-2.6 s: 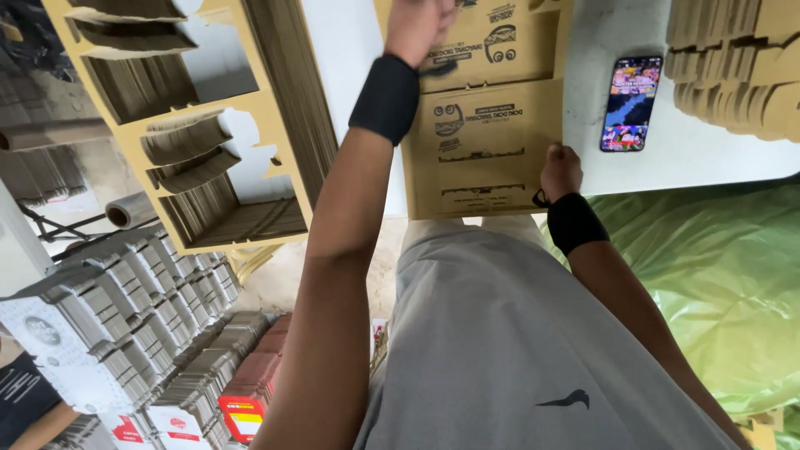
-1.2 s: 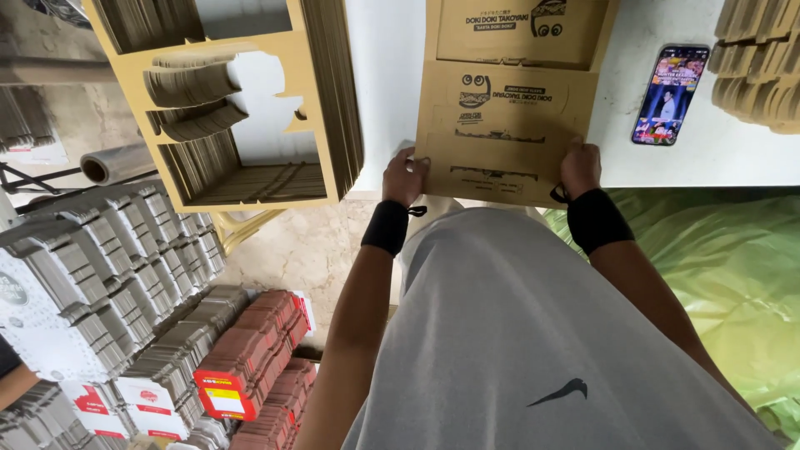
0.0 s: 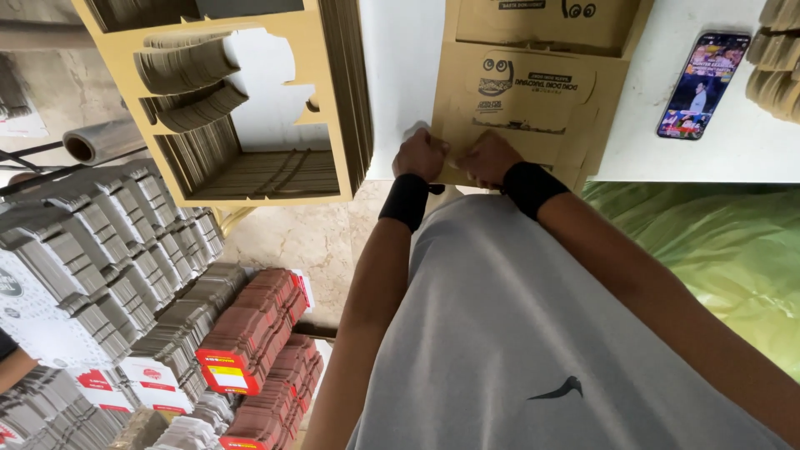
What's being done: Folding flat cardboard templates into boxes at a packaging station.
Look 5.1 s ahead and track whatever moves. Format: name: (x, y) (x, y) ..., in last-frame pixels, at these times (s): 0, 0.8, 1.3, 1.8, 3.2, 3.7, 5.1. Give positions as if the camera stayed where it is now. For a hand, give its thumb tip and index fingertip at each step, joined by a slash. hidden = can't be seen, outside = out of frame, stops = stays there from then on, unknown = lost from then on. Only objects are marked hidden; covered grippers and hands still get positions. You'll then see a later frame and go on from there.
printed brown die-cut cardboard sheets: (531, 75) (528, 72) (529, 67) (527, 69) (536, 104) (529, 100) (515, 59)
left hand: (448, 145)/(433, 145) (439, 156)/(429, 153) (445, 156)/(430, 152) (454, 147)/(434, 156) (446, 177)/(466, 180) (434, 174)/(441, 177) (532, 181)/(585, 125)
right hand: (455, 162)/(473, 179) (459, 153)/(468, 165) (460, 166)/(460, 178) (455, 154)/(462, 165) (501, 181)/(518, 191) (498, 183)/(515, 188) (564, 181)/(543, 205)

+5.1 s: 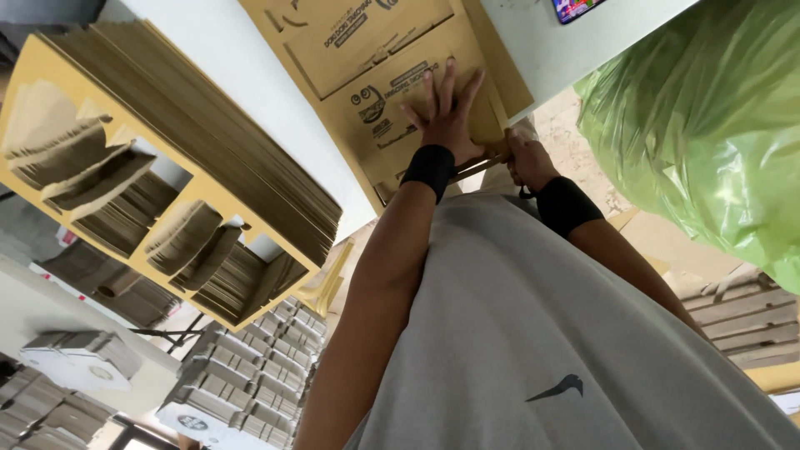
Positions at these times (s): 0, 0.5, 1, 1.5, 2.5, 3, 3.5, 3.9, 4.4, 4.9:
printed brown die-cut cardboard sheets: (381, 69) (382, 59) (384, 63) (385, 73) (389, 74) (386, 70) (389, 71) (398, 75) (405, 84) (412, 81)
left hand: (478, 149)/(482, 72) (499, 141)/(473, 66) (494, 148)/(475, 74) (492, 149)/(477, 77) (493, 150)/(476, 78) (492, 151)/(474, 77) (491, 150)/(476, 78) (399, 86)/(379, 52) (395, 78)/(396, 74) (354, 70)/(340, 49)
right hand: (511, 128)/(507, 161) (509, 131)/(507, 161) (513, 133)/(512, 160) (514, 131)/(508, 163) (518, 131)/(504, 166) (517, 128)/(508, 162) (520, 130)/(505, 160) (508, 134)/(511, 132) stops

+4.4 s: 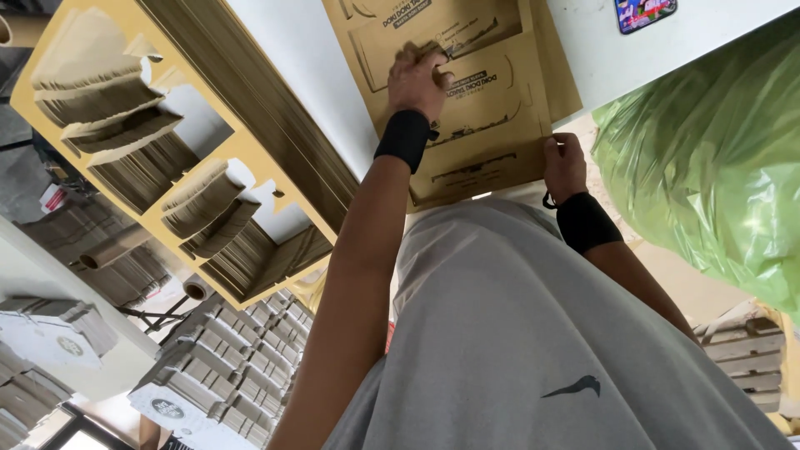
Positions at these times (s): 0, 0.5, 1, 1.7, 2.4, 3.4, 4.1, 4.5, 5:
printed brown die-cut cardboard sheets: (450, 77) (456, 76) (452, 71) (449, 88) (456, 98) (461, 97) (461, 93) (485, 87) (471, 89)
left hand: (443, 69)/(444, 66) (406, 53)/(396, 30) (372, 42)/(342, 29) (421, 140)/(369, 111) (416, 192)/(392, 189) (485, 167)/(472, 183) (486, 174)/(467, 188) (511, 168)/(494, 182) (549, 151)/(535, 129)
right hand: (551, 138)/(550, 138) (551, 139)/(548, 142) (551, 145)/(549, 147) (541, 169)/(533, 180) (496, 170)/(507, 170) (479, 182)/(499, 179) (479, 173)/(496, 174) (589, 109)/(605, 122) (577, 132)/(570, 145)

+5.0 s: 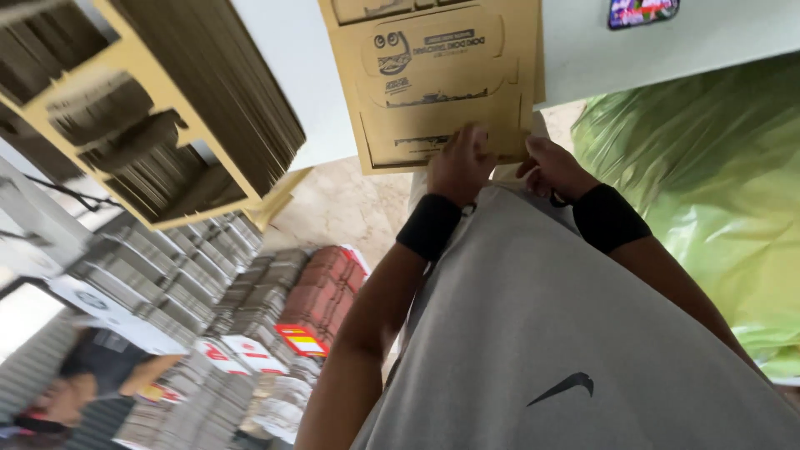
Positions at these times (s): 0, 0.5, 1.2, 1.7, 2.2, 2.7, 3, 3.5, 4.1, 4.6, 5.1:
printed brown die-cut cardboard sheets: (435, 60) (417, 22) (412, 19) (415, 13) (417, 21) (417, 25) (426, 19) (431, 26) (432, 28) (420, 31) (404, 21)
left hand: (493, 153)/(486, 126) (493, 152)/(525, 74) (509, 144)/(521, 76) (477, 141)/(515, 73) (458, 111)/(502, 27) (469, 98)/(506, 35) (391, 61)/(359, 27) (360, 58)/(336, 61) (356, 65)/(346, 75) (347, 69)/(341, 70) (348, 69)/(338, 80)
right hand: (530, 137)/(523, 146) (530, 139)/(504, 175) (517, 138)/(492, 163) (519, 145)/(503, 176) (506, 134)/(512, 152) (507, 142)/(515, 163) (525, 98)/(545, 86) (512, 39)/(543, 22) (528, 39)/(549, 22) (404, 73)/(414, 88) (354, 84)/(373, 96)

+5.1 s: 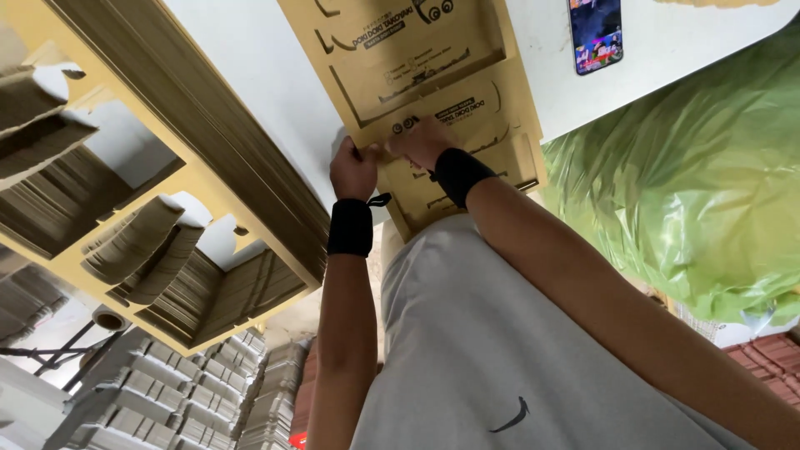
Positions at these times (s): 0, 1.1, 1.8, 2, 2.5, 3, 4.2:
printed brown die-cut cardboard sheets: (422, 94) (432, 96) (438, 96) (435, 98) (436, 98) (435, 97) (443, 104)
left hand: (374, 143)/(364, 154) (375, 151)/(361, 147) (385, 170)/(373, 165) (385, 168)/(374, 168) (388, 178)/(377, 174) (397, 193)/(380, 190) (407, 197)/(385, 197)
right hand: (386, 153)/(410, 159) (391, 143)/(408, 157) (390, 172)/(414, 182) (389, 170)/(414, 180) (418, 179)/(431, 180) (394, 164)/(406, 174) (393, 168)/(409, 175)

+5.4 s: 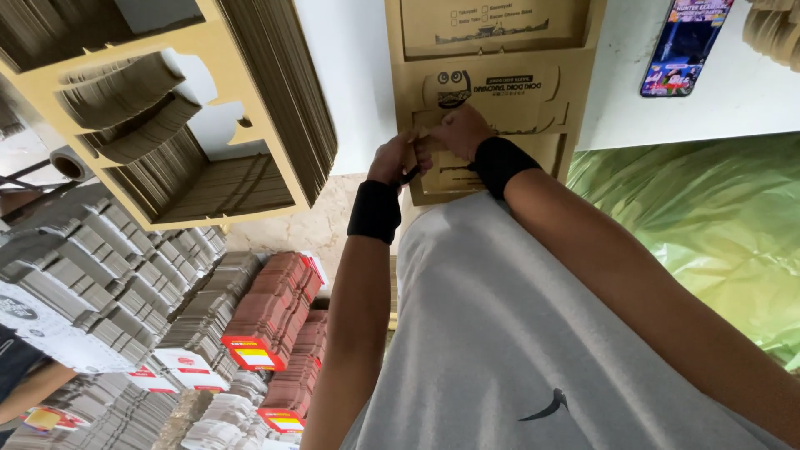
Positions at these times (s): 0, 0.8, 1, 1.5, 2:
left hand: (419, 131)/(423, 141) (437, 141)/(433, 142) (421, 131)/(412, 132) (429, 114)/(413, 116) (428, 107)/(393, 93)
right hand: (433, 125)/(451, 140) (425, 117)/(441, 128) (432, 110)/(443, 124) (445, 135)/(457, 143) (440, 101)/(453, 128)

